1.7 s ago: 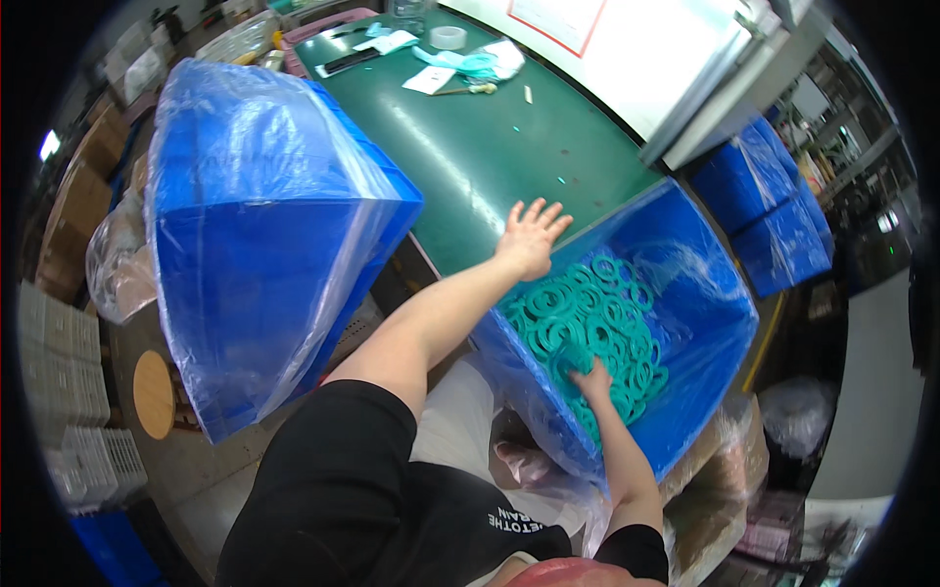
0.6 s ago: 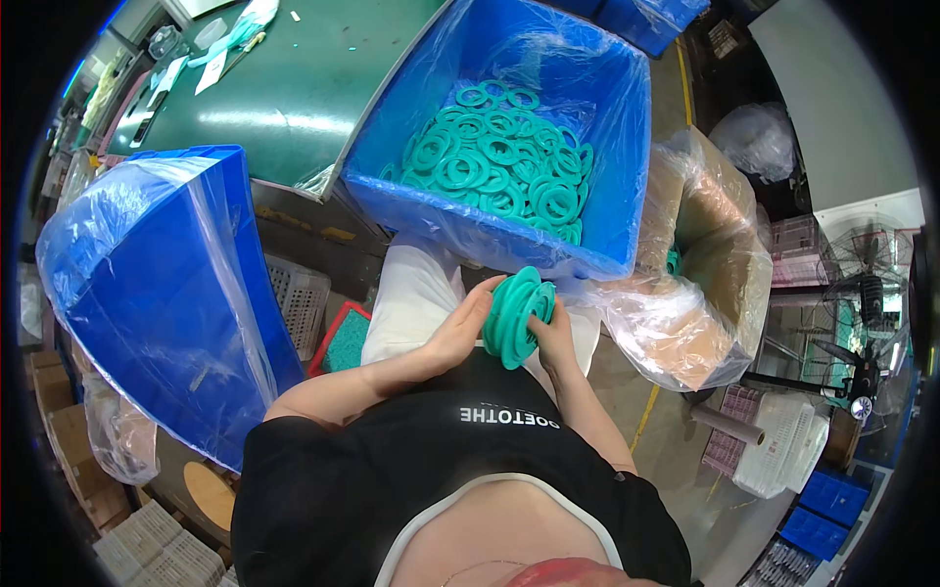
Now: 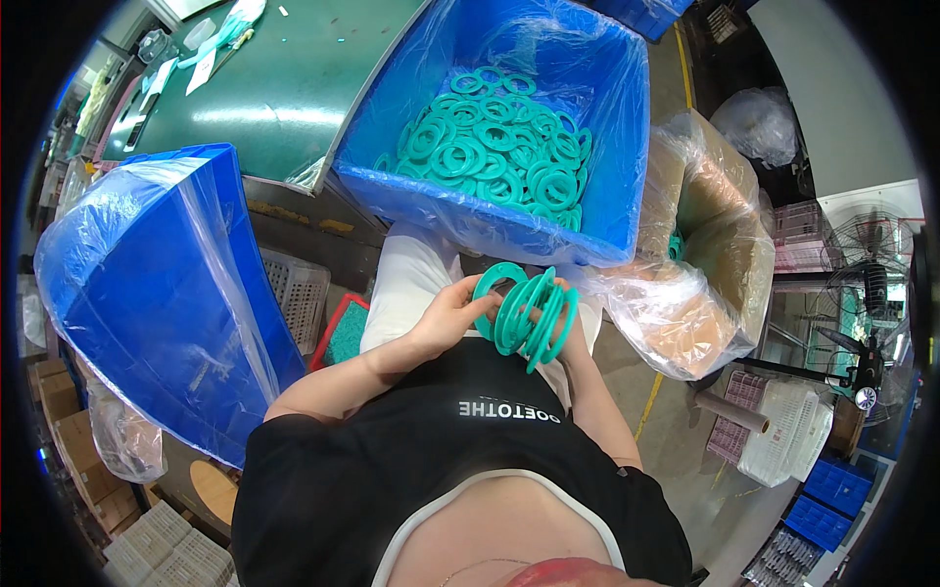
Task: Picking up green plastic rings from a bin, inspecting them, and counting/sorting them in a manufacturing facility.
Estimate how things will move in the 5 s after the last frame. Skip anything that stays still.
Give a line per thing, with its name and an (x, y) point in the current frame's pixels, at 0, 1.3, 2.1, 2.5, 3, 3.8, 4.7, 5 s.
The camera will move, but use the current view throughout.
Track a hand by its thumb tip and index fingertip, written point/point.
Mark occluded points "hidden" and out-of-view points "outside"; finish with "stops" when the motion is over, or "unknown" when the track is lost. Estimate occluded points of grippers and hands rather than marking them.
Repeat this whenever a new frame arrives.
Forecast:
bunch of green plastic rings: (536, 318) (626, 313) (614, 317) (567, 331) (561, 349) (644, 326) (603, 327) (610, 331)
green plastic ring: (499, 299) (581, 265) hidden hidden hidden hidden hidden hidden
green plastic ring: hidden hidden (538, 288) (520, 273) (506, 326) (610, 277) hidden hidden
left hand: (492, 302)/(503, 293) (485, 247)/(498, 269) (515, 287)/(519, 291) (521, 319)/(520, 299) (520, 284)/(507, 298) (496, 239)/(498, 256) (519, 289)/(523, 299) (502, 276)/(510, 279)
right hand: (526, 303)/(538, 290) (611, 290)/(613, 280) (594, 283)/(593, 271) (551, 297)/(547, 296) (540, 327)/(545, 316) (624, 302)/(630, 286) (572, 292)/(572, 291) (597, 298)/(594, 308)

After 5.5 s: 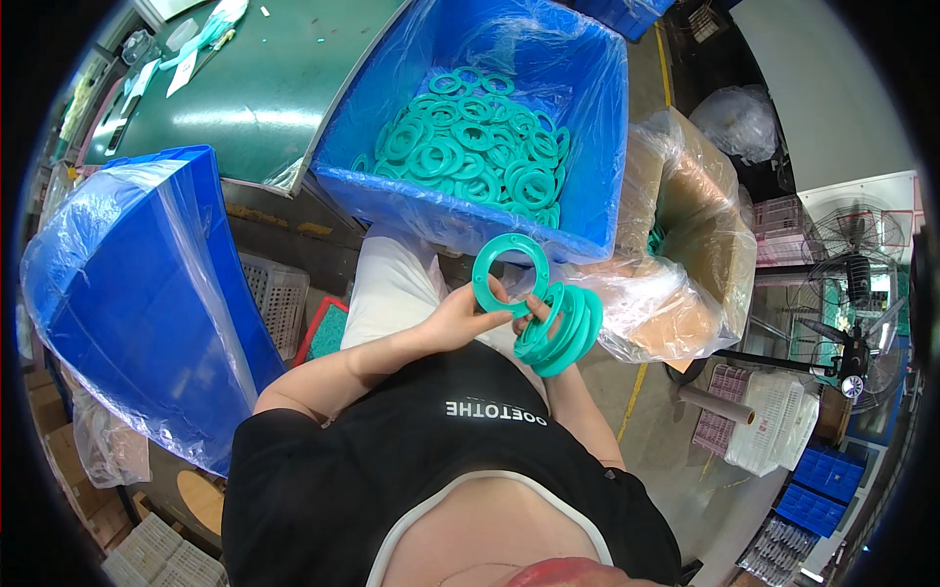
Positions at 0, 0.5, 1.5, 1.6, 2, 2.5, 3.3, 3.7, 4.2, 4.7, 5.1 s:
bunch of green plastic rings: (560, 329) (556, 341) (541, 313) (551, 322) (580, 319) (564, 339) (614, 333) (582, 314) (554, 332) (565, 328) (543, 353)
green plastic ring: (511, 276) (495, 321) hidden hidden hidden hidden hidden hidden hidden hidden hidden
green plastic ring: hidden hidden (522, 294) (522, 294) (514, 272) (501, 314) (560, 286) hidden hidden hidden hidden
green plastic ring: hidden hidden hidden hidden hidden hidden hidden hidden (523, 331) (513, 293) (498, 300)
left hand: (505, 307)/(505, 300) (497, 302)/(491, 299) (514, 290)/(521, 295) (507, 293)/(513, 295) (481, 286)/(502, 281) (488, 276)/(493, 300) (472, 245)/(477, 260) (488, 286)/(496, 294) (509, 307)/(519, 289) (488, 281)/(492, 292) (477, 285)/(477, 289)
right hand: (532, 296)/(528, 300) (529, 319)/(535, 316) (534, 285)/(542, 273) (536, 288)/(542, 276) (553, 286)/(545, 294) (531, 315)/(530, 316) (580, 308)/(581, 299) (573, 285)/(569, 276) (517, 309)/(507, 307) (532, 298)/(533, 298) (513, 319)/(517, 312)

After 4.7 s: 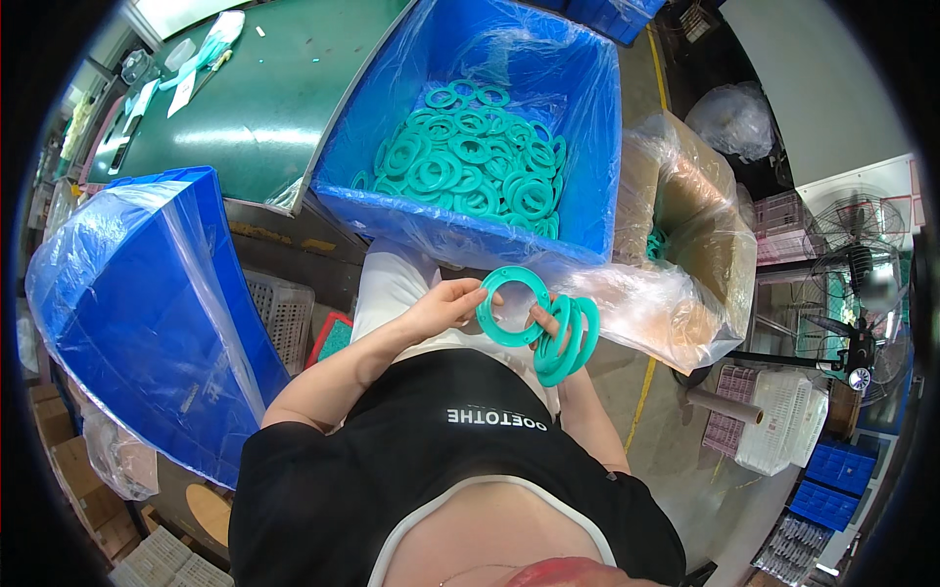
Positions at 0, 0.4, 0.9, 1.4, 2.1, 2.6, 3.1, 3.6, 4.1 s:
bunch of green plastic rings: (566, 339) (543, 364) (671, 317) (506, 332) (567, 336) (564, 338) (555, 345) (523, 357) (636, 302)
green plastic ring: (513, 307) (498, 314) (678, 249) hidden hidden hidden hidden hidden hidden
green plastic ring: hidden hidden hidden hidden (522, 291) (511, 294) (514, 291) (509, 293) (698, 244)
left hand: (487, 295)/(491, 306) (477, 299)/(478, 304) (476, 268)/(481, 279) (491, 299)/(491, 310) (499, 281)/(514, 293) (476, 272)/(495, 293) (490, 305)/(503, 307) (478, 284)/(468, 287) (480, 289)/(487, 300)
right hand: (531, 310)/(533, 310) (513, 332)/(517, 325) (661, 288)/(655, 283) (514, 316)/(520, 293) (546, 305)/(544, 305) (533, 309)/(532, 309) (525, 311)/(525, 312) (507, 324)/(512, 321) (621, 270)/(616, 262)

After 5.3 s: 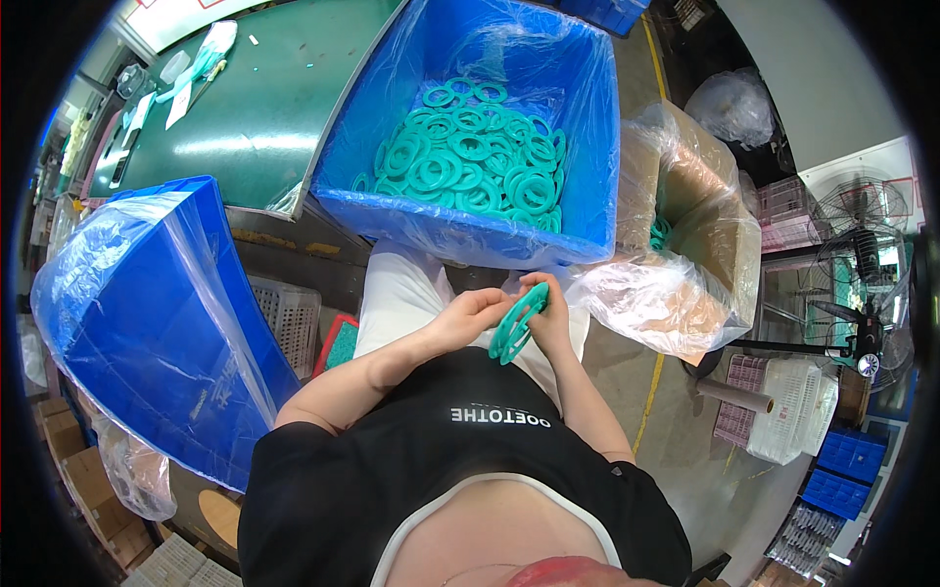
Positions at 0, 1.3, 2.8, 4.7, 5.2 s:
bunch of green plastic rings: (519, 323) (555, 341) (595, 315) (518, 278) (516, 273)
green plastic ring: hidden (493, 306) (675, 215) hidden hidden
left hand: (512, 308)/(514, 314) (476, 253)/(494, 276) (494, 288)/(504, 289) (488, 279)/(498, 286) (487, 276)/(481, 272)
right hand: (517, 304)/(527, 280) (524, 300)/(520, 318) (581, 272)/(566, 276) (531, 291)/(520, 297) (523, 291)/(515, 293)

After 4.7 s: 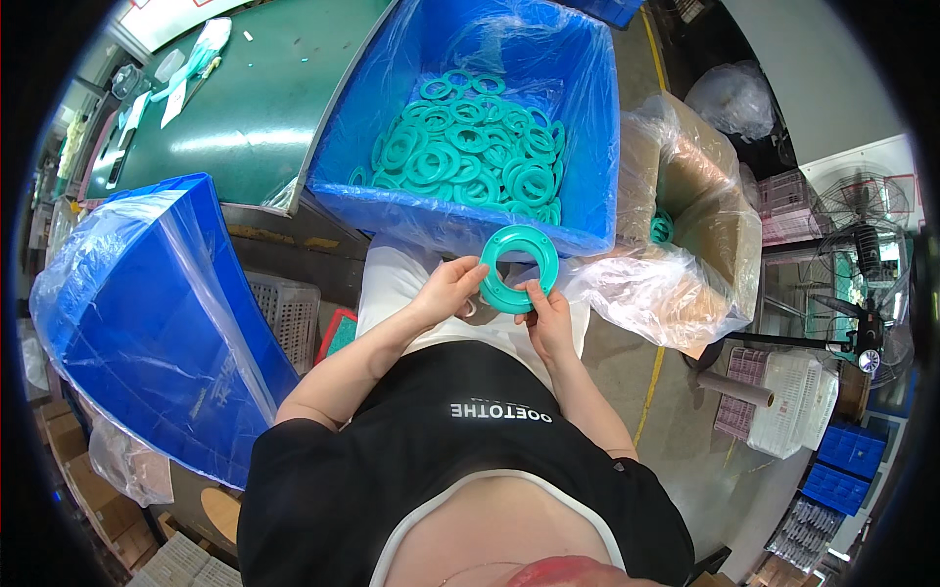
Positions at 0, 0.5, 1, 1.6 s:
left hand: (488, 269)/(499, 276) (487, 266)/(481, 262) (459, 250)/(467, 261) (484, 262)/(488, 271)
right hand: (532, 281)/(520, 288) (523, 281)/(515, 284) (534, 279)/(531, 270) (534, 296)/(522, 266)

